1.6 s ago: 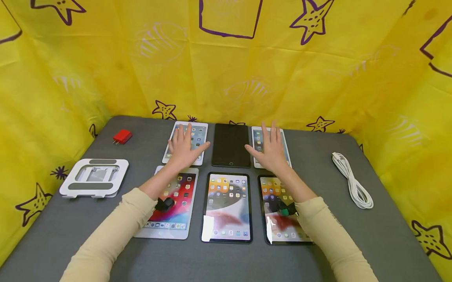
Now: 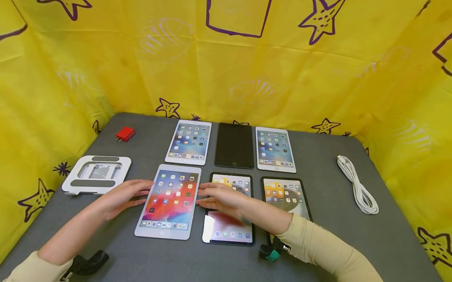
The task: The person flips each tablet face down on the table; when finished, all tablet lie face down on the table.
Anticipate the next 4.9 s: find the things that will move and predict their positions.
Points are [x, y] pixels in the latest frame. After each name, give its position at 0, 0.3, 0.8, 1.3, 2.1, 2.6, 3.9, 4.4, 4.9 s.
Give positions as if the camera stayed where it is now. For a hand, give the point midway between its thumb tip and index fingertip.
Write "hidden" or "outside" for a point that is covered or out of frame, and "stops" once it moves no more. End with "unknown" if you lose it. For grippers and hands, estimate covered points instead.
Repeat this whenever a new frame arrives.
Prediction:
large gold tablet with white bezel: [169, 201] [169, 200] [168, 196] [174, 195] [181, 194] [190, 192] [177, 196] stops
left hand: [149, 185] [147, 183] [149, 174] [165, 171] [177, 173] [188, 228] [189, 236] stops
right hand: [196, 191] [196, 192] [190, 193] [184, 187] [178, 152] [188, 153] [198, 173] stops

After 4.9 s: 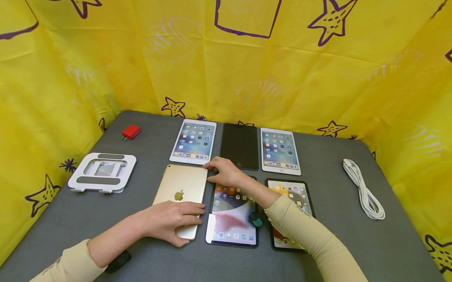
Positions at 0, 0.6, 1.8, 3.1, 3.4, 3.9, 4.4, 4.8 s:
silver tablet with black bezel: [232, 208] [232, 208] [232, 208] [228, 203] [226, 202] [226, 201] [231, 199] [234, 199]
left hand: [192, 236] [200, 226] [207, 195] [205, 188] [208, 185] [219, 183] [228, 186] [231, 187]
right hand: [202, 175] [210, 167] [259, 198] [247, 196] [241, 197] [232, 201] [233, 172] [227, 160]

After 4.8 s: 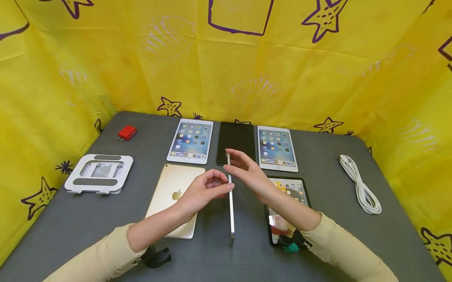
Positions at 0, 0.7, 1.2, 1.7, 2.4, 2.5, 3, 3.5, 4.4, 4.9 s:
silver tablet with black bezel: [231, 197] [235, 196] [237, 198] [240, 200] [232, 203] stops
left hand: [227, 185] [244, 236] [248, 233] [254, 233] [247, 237] [243, 236] [225, 229] [223, 226] [222, 225] [258, 210]
right hand: [223, 159] [227, 160] [236, 160] [249, 164] [253, 178] [253, 178] [253, 183] [251, 184] [251, 185] [288, 184]

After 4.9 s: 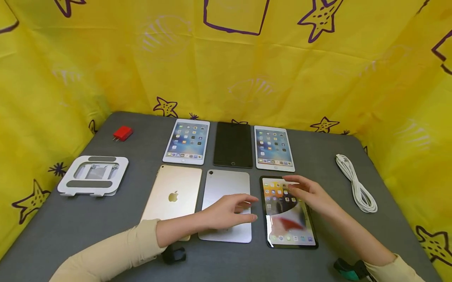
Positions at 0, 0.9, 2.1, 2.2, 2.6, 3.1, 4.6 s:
gray tablet with black bezel: [287, 211] [288, 211] [284, 207] [282, 205] [274, 202] [271, 199] [281, 200]
left hand: [255, 211] [260, 201] [261, 197] [262, 195] [263, 190] [268, 187] [281, 191]
right hand: [285, 184] [309, 200] [301, 198] [298, 198] [285, 197] [275, 198] [271, 159]

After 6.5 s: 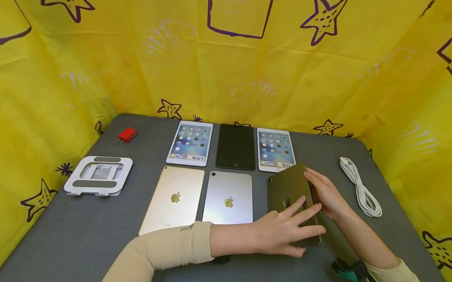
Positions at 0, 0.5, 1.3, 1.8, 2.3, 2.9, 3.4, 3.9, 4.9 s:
gray tablet with black bezel: [292, 205] [288, 207] [285, 209] stops
left hand: [313, 243] [310, 246] [271, 234] [270, 234] [270, 234] [268, 229] [226, 164] [170, 146] [165, 143]
right hand: [299, 170] [301, 177] [302, 186] [301, 192] [300, 192] [291, 180] [247, 157] [210, 155] [203, 155]

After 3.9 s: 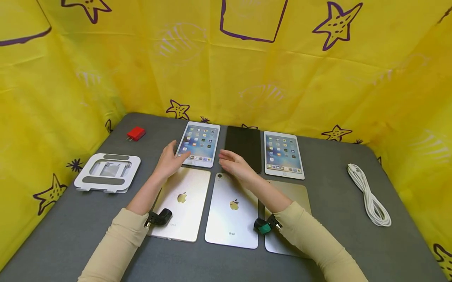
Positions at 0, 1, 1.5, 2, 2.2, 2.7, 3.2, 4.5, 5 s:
small gold tablet with white bezel: [198, 144] [198, 143] [197, 138] [200, 134] [204, 134] [206, 134] [208, 133] [216, 137] [211, 140]
left hand: [178, 146] [173, 143] [176, 137] [189, 130] [196, 130] [202, 130] [205, 131] [203, 151] [194, 149]
right hand: [217, 156] [210, 156] [208, 156] [205, 156] [205, 156] [208, 132] [205, 122] [225, 130] [224, 142]

